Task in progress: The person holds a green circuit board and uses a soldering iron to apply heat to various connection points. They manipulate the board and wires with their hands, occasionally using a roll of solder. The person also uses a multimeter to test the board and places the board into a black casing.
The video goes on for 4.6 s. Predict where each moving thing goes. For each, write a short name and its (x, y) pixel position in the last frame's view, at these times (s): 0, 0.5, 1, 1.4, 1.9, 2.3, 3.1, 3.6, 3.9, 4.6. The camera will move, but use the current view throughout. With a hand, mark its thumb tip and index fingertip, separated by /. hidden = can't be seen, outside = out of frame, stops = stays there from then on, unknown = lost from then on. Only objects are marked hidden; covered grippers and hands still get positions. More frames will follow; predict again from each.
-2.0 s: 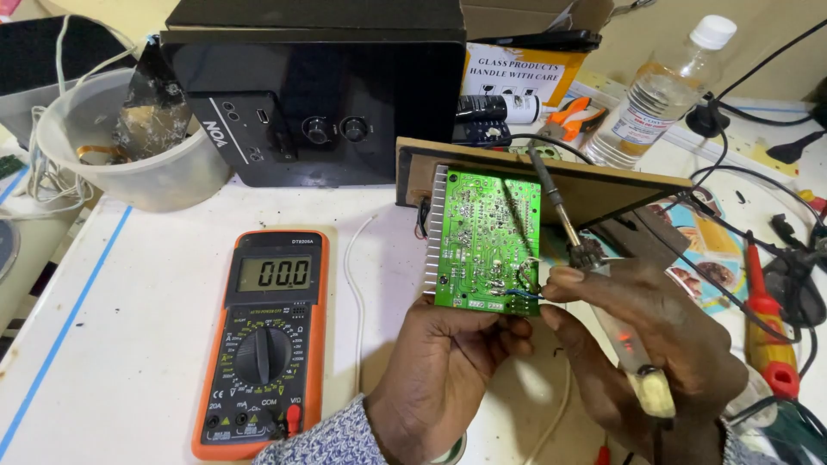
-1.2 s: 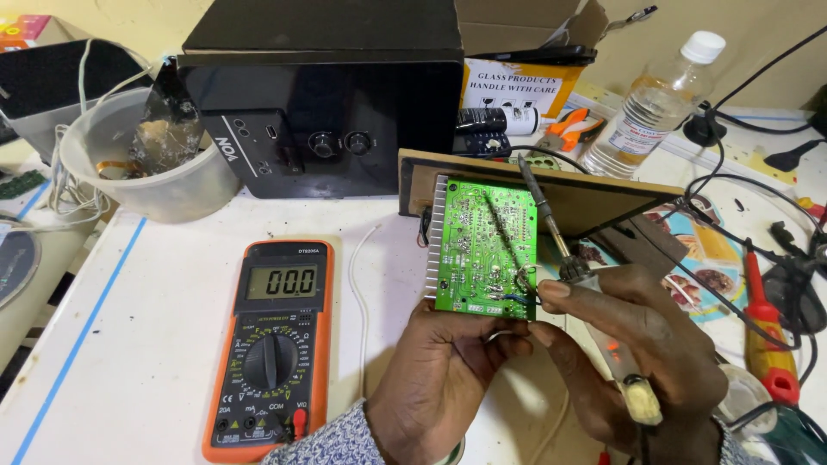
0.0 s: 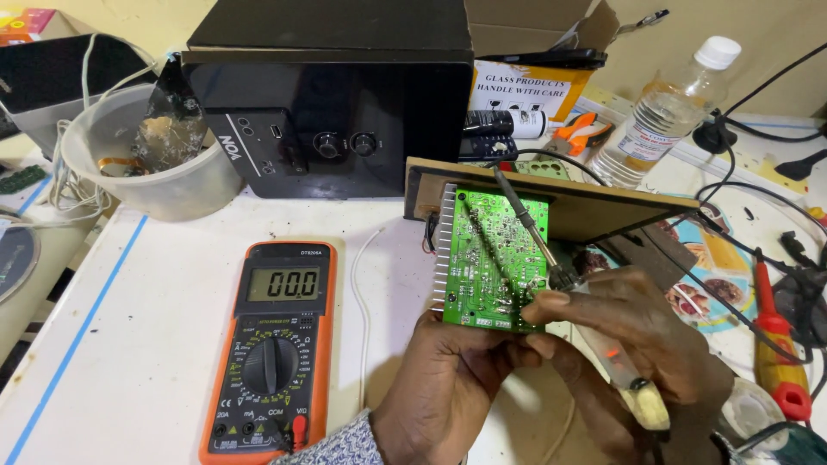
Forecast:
green circuit board attached to a wooden back panel: (499, 245) (505, 248) (512, 261) stops
soldering iron: (571, 289) (628, 287) (619, 273) (618, 263) (641, 261) (684, 270) (638, 294) (643, 289) (636, 274) (635, 263)
left hand: (510, 340)/(518, 294) (516, 340)/(520, 295) (522, 349)/(535, 307) (517, 343)/(527, 299) (514, 346)/(524, 309) (515, 349)/(530, 319) (520, 355)/(533, 317) (521, 350)/(532, 312) (515, 356)/(528, 311) (510, 356)/(526, 308)
right hand: (537, 331)/(547, 298) (578, 321)/(603, 292) (568, 298)/(590, 278) (573, 285)/(585, 262) (604, 263)/(613, 252) (646, 313)/(640, 270) (567, 332)/(582, 292) (581, 330)/(588, 280) (595, 317)/(586, 280) (583, 300)/(582, 273)

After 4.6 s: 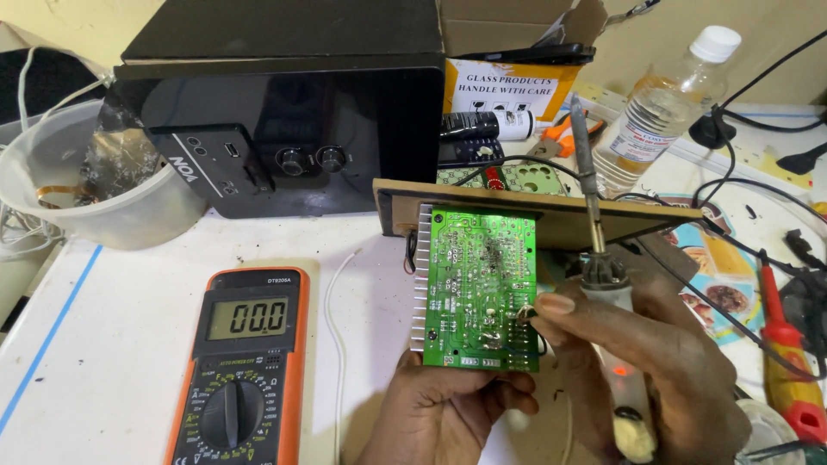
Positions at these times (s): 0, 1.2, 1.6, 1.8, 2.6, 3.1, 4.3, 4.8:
soldering iron: (605, 284) (735, 353) (731, 349) (726, 349) (718, 350) (716, 347) (755, 240) (618, 288)
right hand: (553, 324)/(550, 296) (801, 290)/(763, 336) (817, 298)/(753, 337) (808, 296)/(746, 336) (694, 348)/(741, 331) (759, 334)/(744, 335) (793, 334)/(759, 270) (575, 357)/(562, 321)

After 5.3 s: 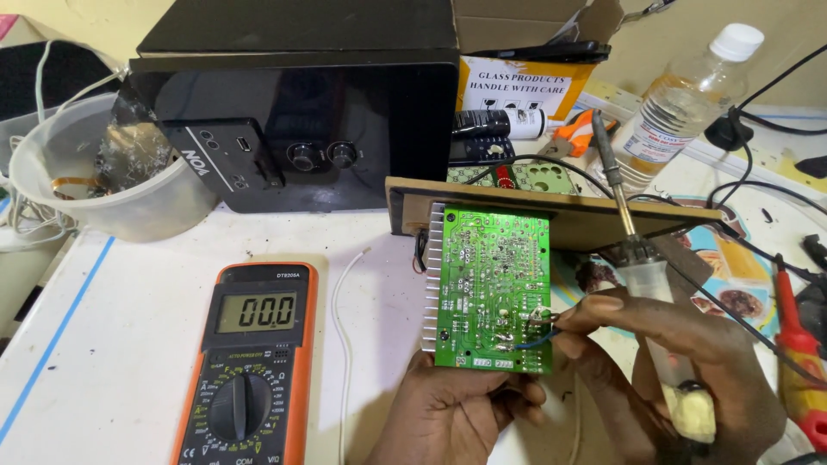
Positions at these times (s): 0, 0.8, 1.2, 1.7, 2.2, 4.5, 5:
soldering iron: (642, 269) (630, 288) (638, 288) (643, 288) (643, 293) (649, 283) (666, 279)
left hand: (508, 368)/(521, 328) (504, 369)/(516, 332) (506, 370)/(521, 332) (501, 372)/(521, 345) (505, 375)/(524, 348) unknown
right hand: (567, 332)/(607, 299) (562, 358)/(594, 325) (573, 354)/(601, 315) (596, 392)/(598, 323) (574, 379)/(602, 328) (584, 357)/(600, 307) (591, 366)/(617, 308)

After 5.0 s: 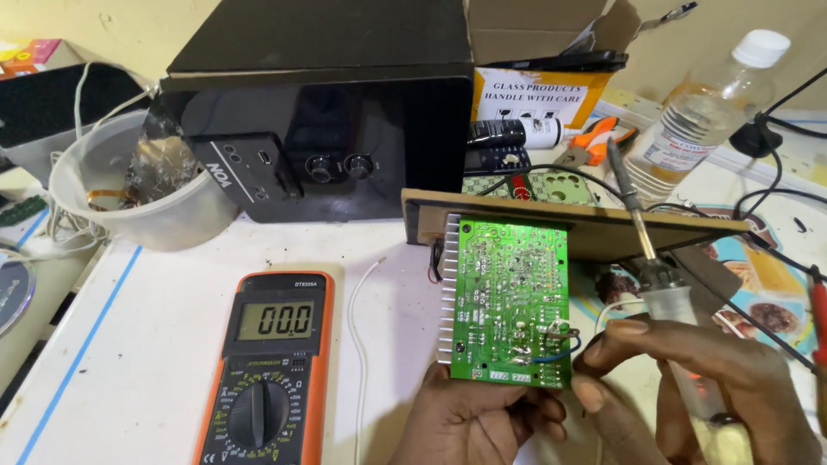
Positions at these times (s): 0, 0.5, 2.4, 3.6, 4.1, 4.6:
soldering iron: (665, 292) (681, 302) hidden hidden hidden (719, 411)
right hand: (591, 378)/(616, 320) (590, 375)/(632, 327) unknown

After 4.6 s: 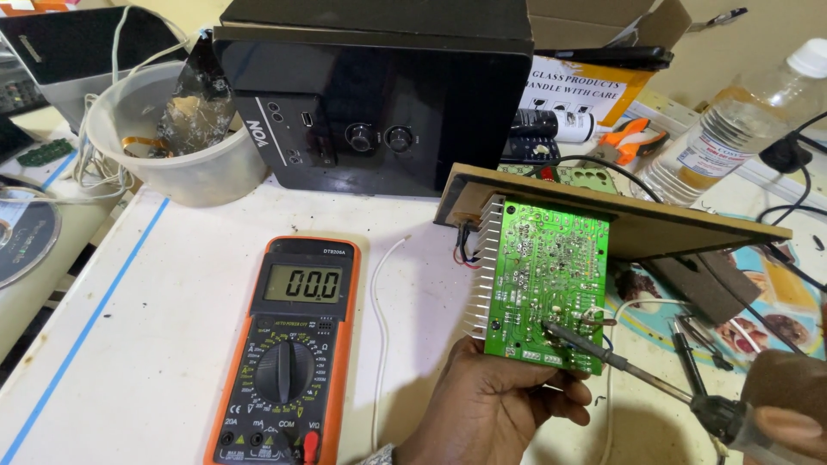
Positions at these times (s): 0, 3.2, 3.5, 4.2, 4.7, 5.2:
green circuit board attached to a wooden back panel: (550, 271) (533, 278) (531, 278) (540, 272) (541, 290) (563, 293)
soldering iron: (730, 424) hidden outside (763, 349) (774, 271) (751, 234)
left hand: (559, 367)/(568, 355) (531, 370)/(547, 343) (529, 366)/(546, 341) (549, 373)/(552, 347) (565, 392)/(520, 308) (563, 372)/(534, 313)

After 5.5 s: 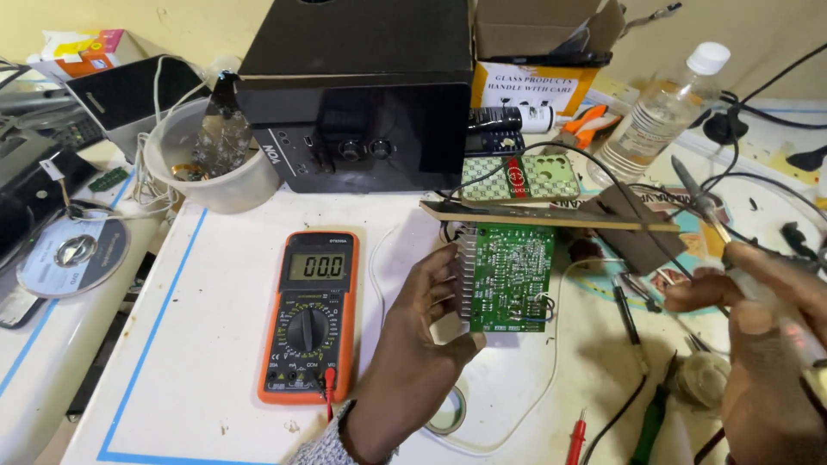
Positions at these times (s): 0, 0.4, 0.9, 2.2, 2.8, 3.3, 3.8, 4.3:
green circuit board attached to a wooden back panel: (513, 266) (516, 244) (549, 260) (545, 270) (531, 265) (561, 264) (552, 234) (544, 202)
soldering iron: (743, 274) outside outside (665, 217) (712, 209) (724, 212) (680, 162) (691, 144)
roll of solder wire: (703, 378) (703, 378) (703, 378) hidden (708, 384) (481, 319) (455, 301) (447, 296)
left hand: (488, 337)/(464, 244) (488, 310)/(468, 241) (509, 325)/(496, 266) (728, 404)/(716, 407) (688, 427)/(684, 384) (479, 329)/(490, 310) (441, 285)/(454, 270) (487, 271)/(460, 206)
right hand: (751, 307)/(741, 243) outside outside (624, 242)/(612, 211) (640, 239)/(673, 200) (650, 242)/(685, 216) (637, 175)/(634, 177) (631, 154)/(653, 149)

